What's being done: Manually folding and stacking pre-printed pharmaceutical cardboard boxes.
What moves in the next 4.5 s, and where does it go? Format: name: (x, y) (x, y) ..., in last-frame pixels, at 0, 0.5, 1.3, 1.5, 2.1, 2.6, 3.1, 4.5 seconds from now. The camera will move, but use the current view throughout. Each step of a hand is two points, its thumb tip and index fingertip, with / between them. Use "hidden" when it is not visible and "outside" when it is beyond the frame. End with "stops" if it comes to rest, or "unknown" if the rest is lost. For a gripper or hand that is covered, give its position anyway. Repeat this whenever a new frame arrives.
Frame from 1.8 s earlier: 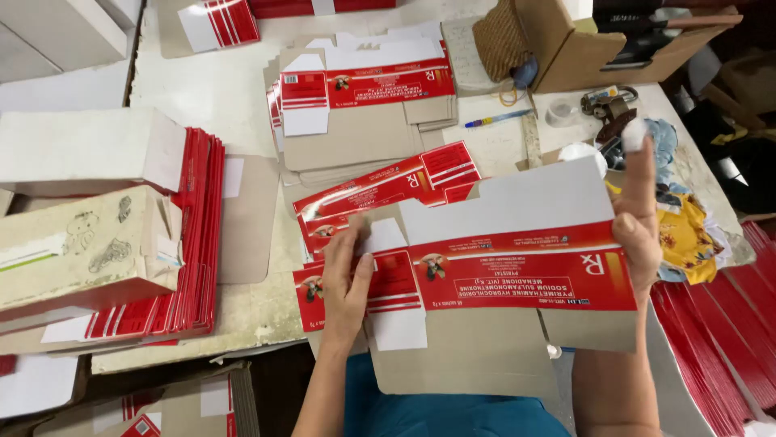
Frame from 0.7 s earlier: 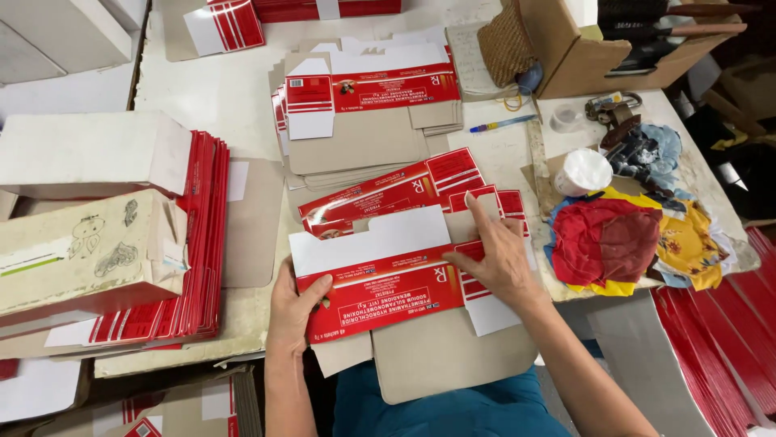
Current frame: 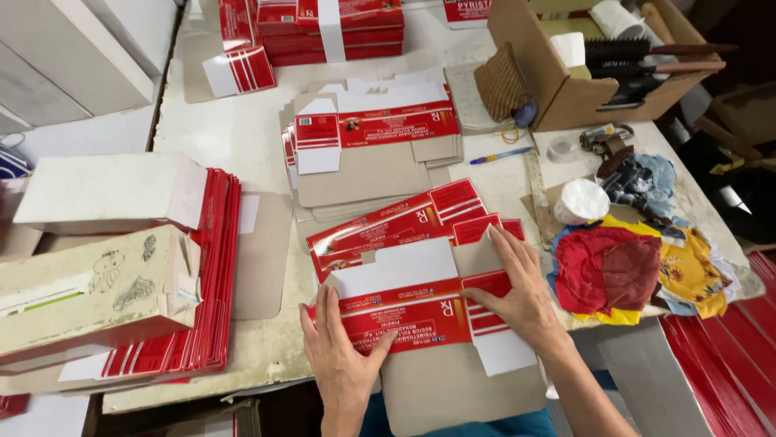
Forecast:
red and white printed carton: (424, 325) (425, 319) (431, 323) (432, 324) (432, 324) (436, 325) (434, 318) (470, 341)
left hand: (395, 335)/(329, 293) (403, 334)/(348, 294) (401, 333)/(344, 297) (400, 335)/(344, 298) (399, 336)/(343, 297) (402, 338)/(350, 308) (401, 330)/(348, 316) (465, 344)/(446, 348)
right hand: (466, 293)/(494, 229) (476, 286)/(499, 240) (596, 238)/(572, 212) (601, 234)/(577, 204) (528, 250)/(510, 231) (541, 267)/(510, 255) (370, 297)/(336, 281) (476, 308)/(442, 228)

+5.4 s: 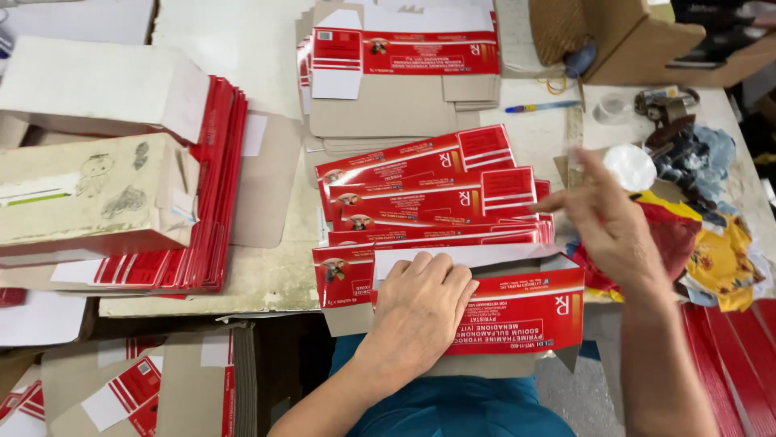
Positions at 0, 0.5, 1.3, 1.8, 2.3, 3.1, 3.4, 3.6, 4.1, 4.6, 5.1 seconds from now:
red and white printed carton: (479, 306) (430, 288) (435, 280) (435, 280) (435, 280) (435, 280) (435, 280) (435, 280) hidden hidden hidden
red and white printed carton: (404, 58) (404, 58) (404, 58) (396, 59) (403, 49) (442, 264) (511, 275) (506, 272) (428, 278) (444, 267) (446, 267)
left hand: (474, 287)/(459, 285) (418, 254)/(400, 215) (451, 264)/(424, 210) (449, 262)/(425, 210) (450, 262)/(426, 210) (361, 231)/(353, 202) (403, 231)/(389, 191) (363, 233)/(374, 204) (304, 241)/(350, 233) (404, 282)/(352, 228) (408, 278)/(356, 226)
right hand: (554, 211)/(558, 149) (494, 206)/(500, 164) (387, 143)/(365, 80) (374, 125)/(365, 65) (360, 52)/(326, 17) (555, 194)/(615, 125) (638, 202)/(712, 132) (613, 227)/(648, 140) (501, 236)/(568, 174) (484, 242)/(533, 186) (644, 193)/(633, 160)

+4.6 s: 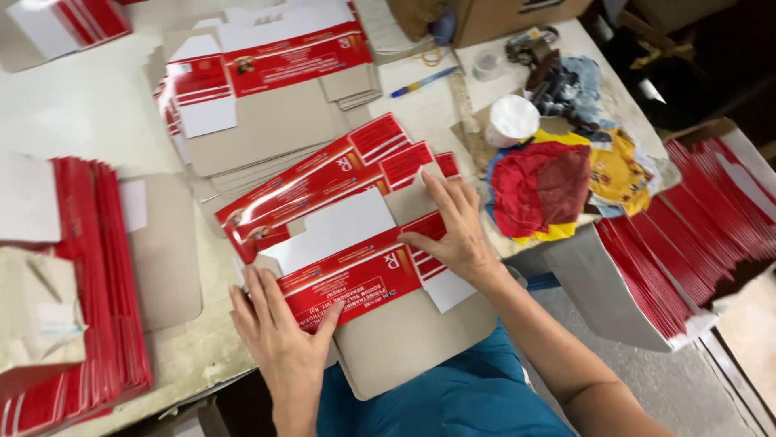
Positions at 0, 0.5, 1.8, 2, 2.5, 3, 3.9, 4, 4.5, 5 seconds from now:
red and white printed carton: (370, 279) (376, 275) (376, 275) (377, 275) (375, 291) (386, 311) (389, 315) (379, 314) (364, 292) (356, 288)
left hand: (340, 305)/(264, 273) (347, 297)/(272, 267) (351, 289)/(287, 285) (349, 292)/(287, 289) (348, 260)/(338, 211) (387, 304)/(362, 296) (380, 292)/(368, 297) (342, 288)/(338, 285) (378, 264)/(336, 222) (375, 261)/(332, 221)
right hand: (405, 238)/(430, 171) (532, 144)/(512, 117) (323, 261)/(288, 254) (317, 272)/(272, 257) (443, 232)/(498, 171) (410, 297)/(379, 209) (441, 205)/(429, 143) (453, 196)/(439, 143) (371, 192)/(360, 135) (278, 168)/(222, 107)

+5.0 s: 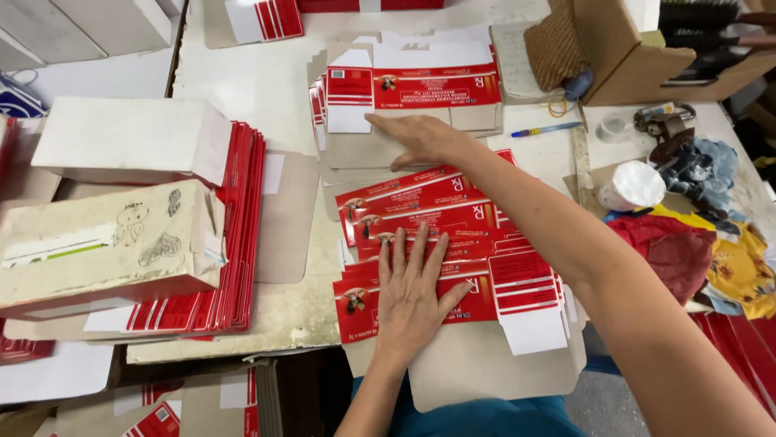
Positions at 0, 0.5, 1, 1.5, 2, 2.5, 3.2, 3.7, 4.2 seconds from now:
red and white printed carton: (412, 92) (409, 84) (416, 78) (441, 281) (551, 284) (470, 302) (458, 299) stops
left hand: (472, 286)/(440, 236) (469, 287)/(437, 239) (471, 287)/(441, 238) (418, 279)/(428, 251) (380, 261)/(364, 227) (359, 279)/(382, 243) (382, 294)/(356, 252) (432, 318)/(374, 267) (434, 314)/(376, 264)
right hand: (393, 175)/(365, 111) (374, 131)/(363, 78) (370, 87)/(336, 50) (479, 308)/(455, 235) (694, 230)/outside (554, 255)/(590, 194) (497, 270)/(540, 210) (571, 229)/(586, 195) (609, 230)/(606, 199)

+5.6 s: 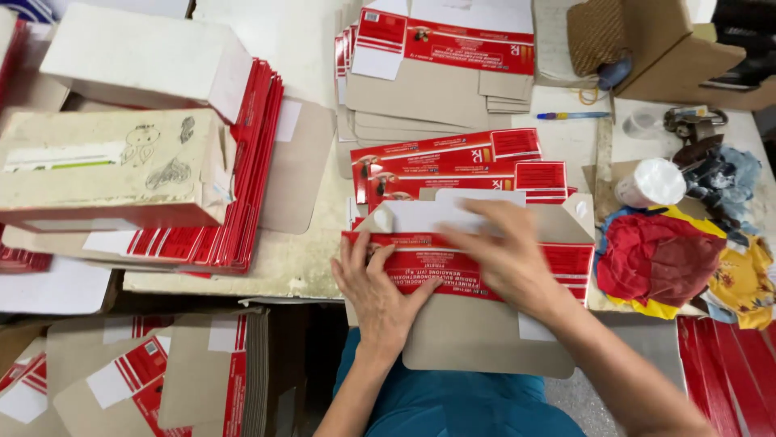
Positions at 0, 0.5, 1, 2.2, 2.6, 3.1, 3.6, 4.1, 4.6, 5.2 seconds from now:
red and white printed carton: (473, 273) (487, 298) (512, 289) (456, 290) (457, 283) (456, 287) (464, 293) hidden hidden hidden
bunch of folded red cartons: (455, 170) (455, 170) (455, 170) (455, 170) (457, 230) (458, 263) (464, 271) (468, 179) (471, 218) (463, 186)
red, yellow and blue rag: (655, 259) (655, 259) (655, 259) (655, 259) (655, 259) (655, 259) (655, 259) (655, 259) (655, 259) (673, 247)
left hand: (440, 281)/(386, 247) (468, 245)/(492, 189) (512, 305)/(494, 301) (443, 289)/(417, 220) (449, 290)/(433, 201) (442, 288)/(422, 214) (433, 308)/(422, 250) (463, 230)/(460, 108) (497, 246)/(448, 228) (445, 261)/(465, 137)
right hand: (478, 245)/(450, 225) (601, 263)/(685, 221) (534, 292)/(517, 186) (512, 233)/(504, 195) (455, 164)/(470, 108) (495, 290)/(457, 195) (512, 301)/(460, 209) (503, 233)/(517, 91) (490, 200)/(498, 147) (602, 256)/(631, 213)

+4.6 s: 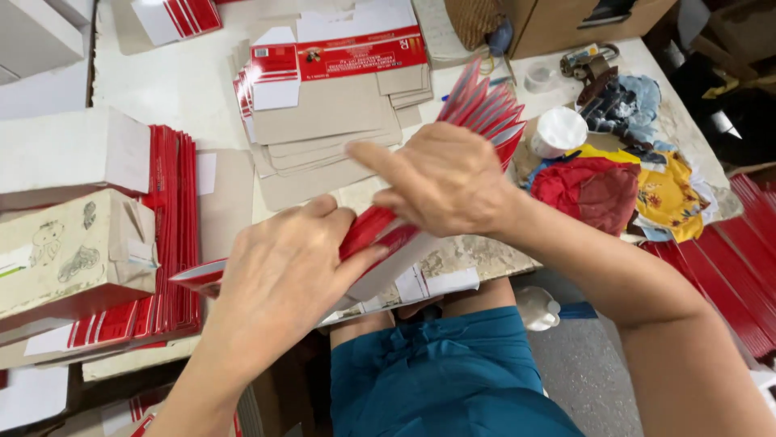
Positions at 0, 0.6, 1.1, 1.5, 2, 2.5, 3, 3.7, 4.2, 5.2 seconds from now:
bunch of folded red cartons: (370, 225) (368, 187) (364, 188) (364, 194) (363, 214) (316, 218) (278, 249) (272, 268) (265, 257) (284, 239)
red, yellow and blue rag: (584, 194) (589, 193) (501, 159) (502, 162) (533, 184) (467, 236) stops
left hand: (386, 248)/(340, 243) (357, 272)/(327, 154) (356, 275)/(324, 155) (363, 270)/(321, 159) (345, 264)/(324, 185) (331, 271)/(277, 175) (244, 334)/(179, 247) (275, 388)/(147, 262) (264, 321)/(117, 236) (284, 294)/(235, 277)
right hand: (365, 207)/(352, 157) (534, 217)/(544, 170) (537, 221)/(572, 160) (510, 207)/(541, 129) (558, 158)/(595, 113) (441, 244)/(407, 103) (429, 222)/(387, 82) (461, 241)/(406, 124) (447, 261)/(390, 145) (435, 177)/(385, 75)

